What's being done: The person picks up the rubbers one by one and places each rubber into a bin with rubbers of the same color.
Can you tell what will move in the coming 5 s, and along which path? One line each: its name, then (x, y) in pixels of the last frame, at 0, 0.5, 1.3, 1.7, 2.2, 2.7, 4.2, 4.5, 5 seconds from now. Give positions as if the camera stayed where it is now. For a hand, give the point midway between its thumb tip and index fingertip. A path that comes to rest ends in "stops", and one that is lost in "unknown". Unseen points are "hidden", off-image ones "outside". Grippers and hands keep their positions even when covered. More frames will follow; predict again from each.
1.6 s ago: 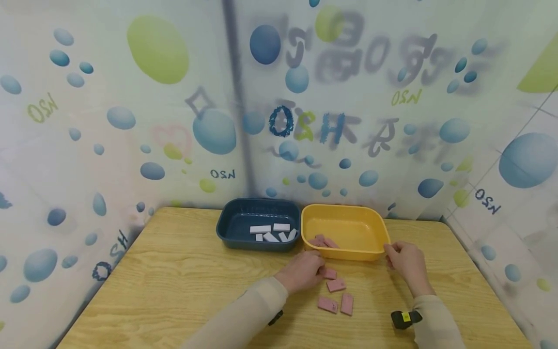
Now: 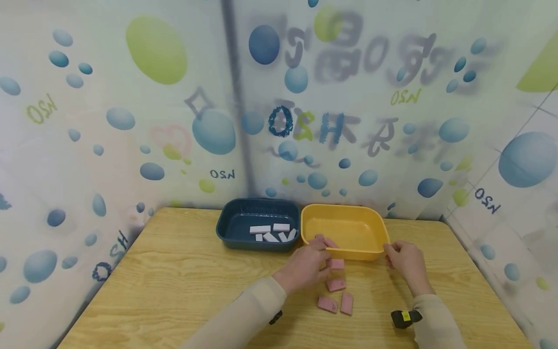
pink rubber: (336, 264) (337, 254) (333, 241) (328, 236) (324, 231) (324, 228) hidden hidden hidden
left hand: (326, 266) (327, 257) (322, 245) (317, 240) (316, 236) (314, 232) (316, 231) (316, 231) (324, 241)

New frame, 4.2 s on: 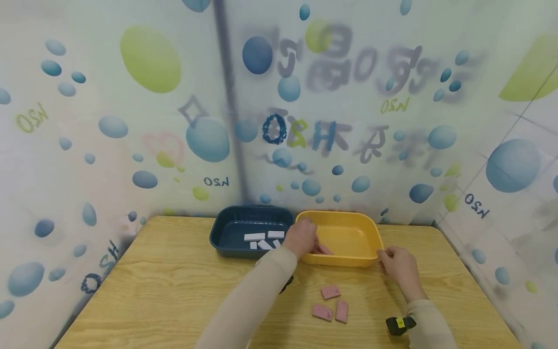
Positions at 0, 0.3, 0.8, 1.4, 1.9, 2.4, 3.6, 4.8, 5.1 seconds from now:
pink rubber: (330, 292) (330, 292) (330, 292) (330, 292) (330, 292) (331, 292) (331, 292) (333, 279) (335, 274)
left hand: (310, 237) (311, 237) (318, 247) (320, 260) (323, 283) (325, 294) (321, 295) (323, 283) (323, 277)

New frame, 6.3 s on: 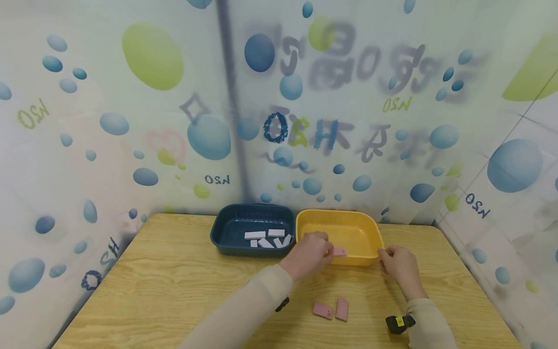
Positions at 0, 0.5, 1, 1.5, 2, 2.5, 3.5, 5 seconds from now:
left hand: (328, 255) (327, 250) (327, 248) (328, 247) (333, 242) (329, 242) (312, 260) (313, 309)

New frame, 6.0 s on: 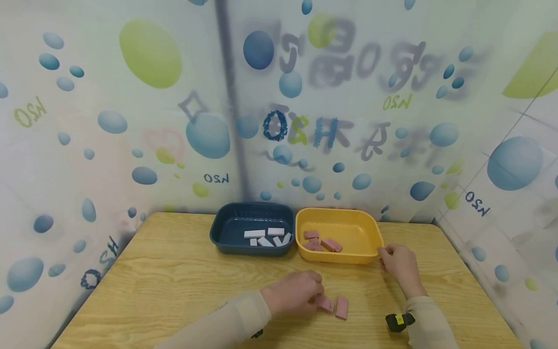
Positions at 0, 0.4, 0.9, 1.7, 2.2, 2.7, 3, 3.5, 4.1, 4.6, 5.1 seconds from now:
pink rubber: (324, 303) (330, 294) (332, 278) (334, 248) (339, 238) (340, 236) (339, 236) (334, 236) (324, 233) stops
left hand: (312, 304) (317, 295) (320, 280) (324, 254) (330, 247) (333, 243) (332, 243) (328, 241) (321, 233) stops

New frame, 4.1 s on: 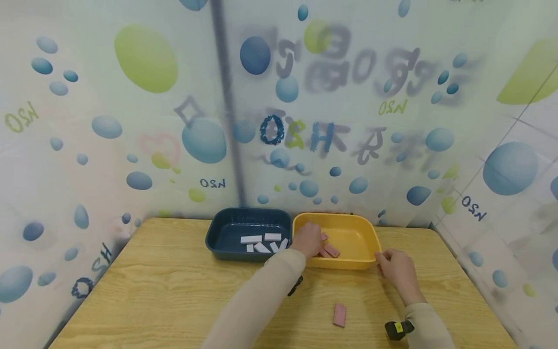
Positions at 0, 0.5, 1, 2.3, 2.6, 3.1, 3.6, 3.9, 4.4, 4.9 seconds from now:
left hand: (318, 238) (317, 241) (319, 242) (338, 282) (339, 290) (338, 299) (338, 312) (338, 314) (337, 316) (331, 309)

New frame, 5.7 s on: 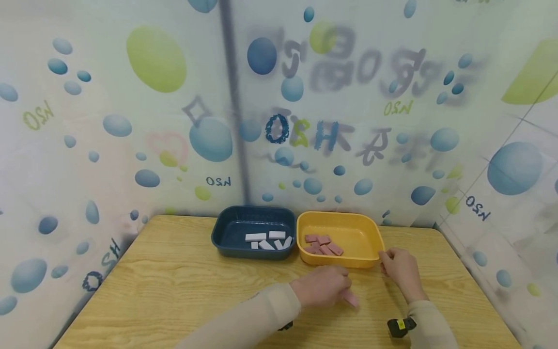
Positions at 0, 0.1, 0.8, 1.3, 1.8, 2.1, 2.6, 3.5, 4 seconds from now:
pink rubber: (350, 299) (351, 296) (353, 278) (351, 264) (349, 253) (348, 249) (351, 248) (348, 252) (348, 254)
left hand: (341, 295) (342, 294) (342, 279) (340, 268) (339, 259) (341, 254) (345, 252) (342, 254) (341, 255)

